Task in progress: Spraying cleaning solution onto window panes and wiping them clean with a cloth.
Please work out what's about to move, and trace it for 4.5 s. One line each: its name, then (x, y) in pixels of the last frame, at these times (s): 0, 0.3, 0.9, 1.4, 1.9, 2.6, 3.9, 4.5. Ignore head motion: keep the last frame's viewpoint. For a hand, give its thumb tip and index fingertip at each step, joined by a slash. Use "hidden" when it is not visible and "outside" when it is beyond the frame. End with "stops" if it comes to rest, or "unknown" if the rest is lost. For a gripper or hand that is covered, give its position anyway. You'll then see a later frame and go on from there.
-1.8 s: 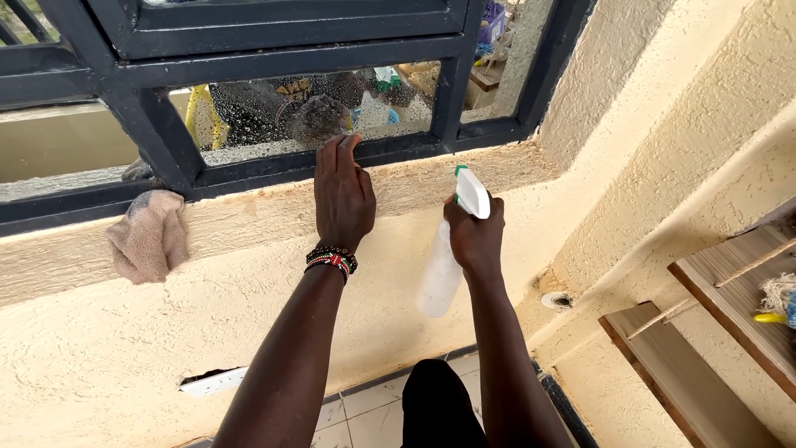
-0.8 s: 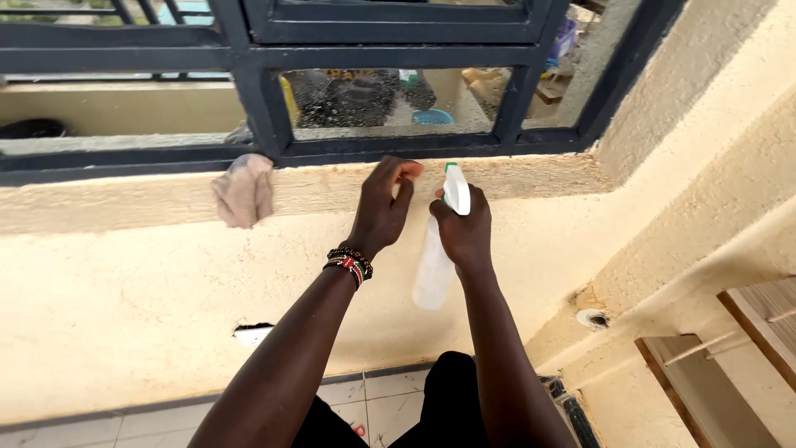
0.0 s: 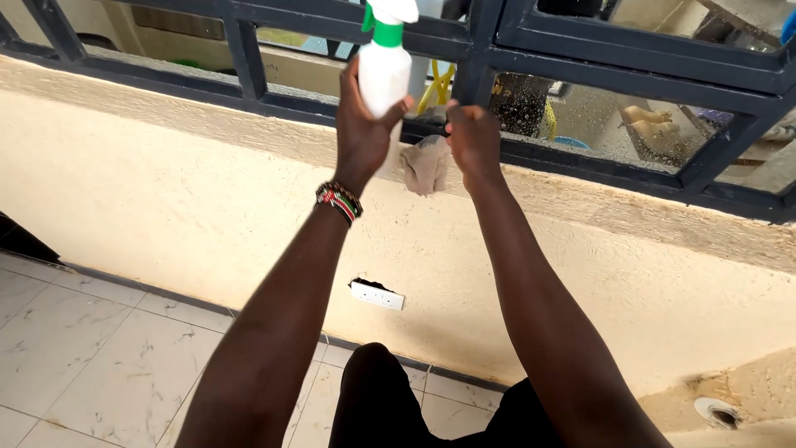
white spray bottle with green collar: (384, 72) (369, 76) (366, 89) stops
pale pink cloth: (424, 164) (419, 169) (506, 171) (498, 82) (624, 126) (506, 106) (559, 155) (543, 152)
left hand: (413, 101)/(362, 52) (395, 104)/(352, 59) (471, 144)/(464, 113) (468, 141)/(459, 97) (461, 153)/(454, 100) (467, 162)/(454, 110) (451, 158)/(454, 113) (458, 165)/(460, 116)
right hand: (451, 100)/(446, 118) (413, 165)/(444, 161) (512, 151)/(526, 151) (490, 116)/(487, 94) (615, 138)/(615, 125) (494, 130)/(493, 110) (543, 170)/(532, 160) (530, 175)/(521, 161)

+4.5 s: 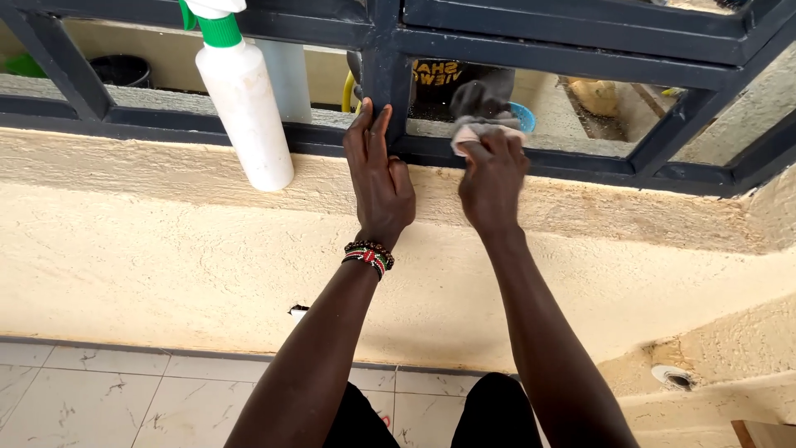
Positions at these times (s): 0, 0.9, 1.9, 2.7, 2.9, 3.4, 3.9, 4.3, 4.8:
pale pink cloth: (483, 137) (584, 108) (459, 130) (414, 119) (417, 87) (421, 92) (464, 109) (418, 86) (412, 92)
right hand: (473, 160)/(462, 146) (561, 119)/(564, 93) (447, 154)/(439, 140) (400, 140)/(397, 128) (419, 98)/(409, 78) (426, 98)/(421, 75) (479, 97)/(471, 82) (421, 99)/(416, 69) (426, 108)/(418, 68)

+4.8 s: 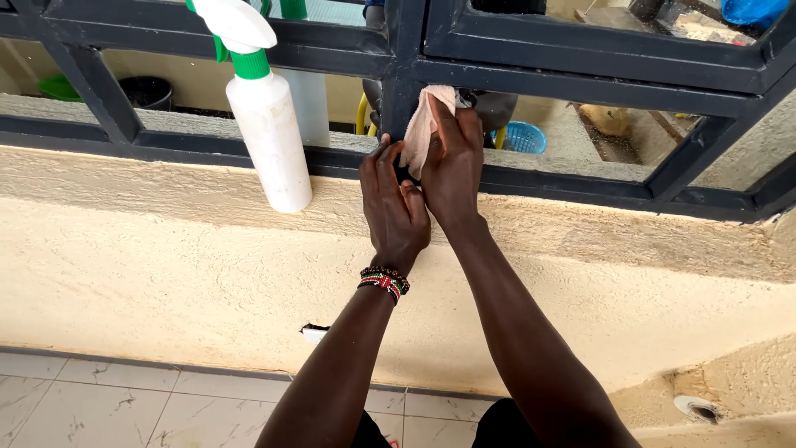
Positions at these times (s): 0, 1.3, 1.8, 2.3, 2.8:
pale pink cloth: (428, 122) (639, 185) (675, 192) (742, 194) (783, 230)
left hand: (406, 187)/(396, 142) (458, 187)/(460, 155) (511, 212)/(508, 182) (510, 215)/(510, 188) (513, 216)/(512, 191)
right hand: (441, 136)/(434, 99) (622, 187)/(629, 183) (708, 186)/(701, 173) (727, 208)/(733, 199) outside

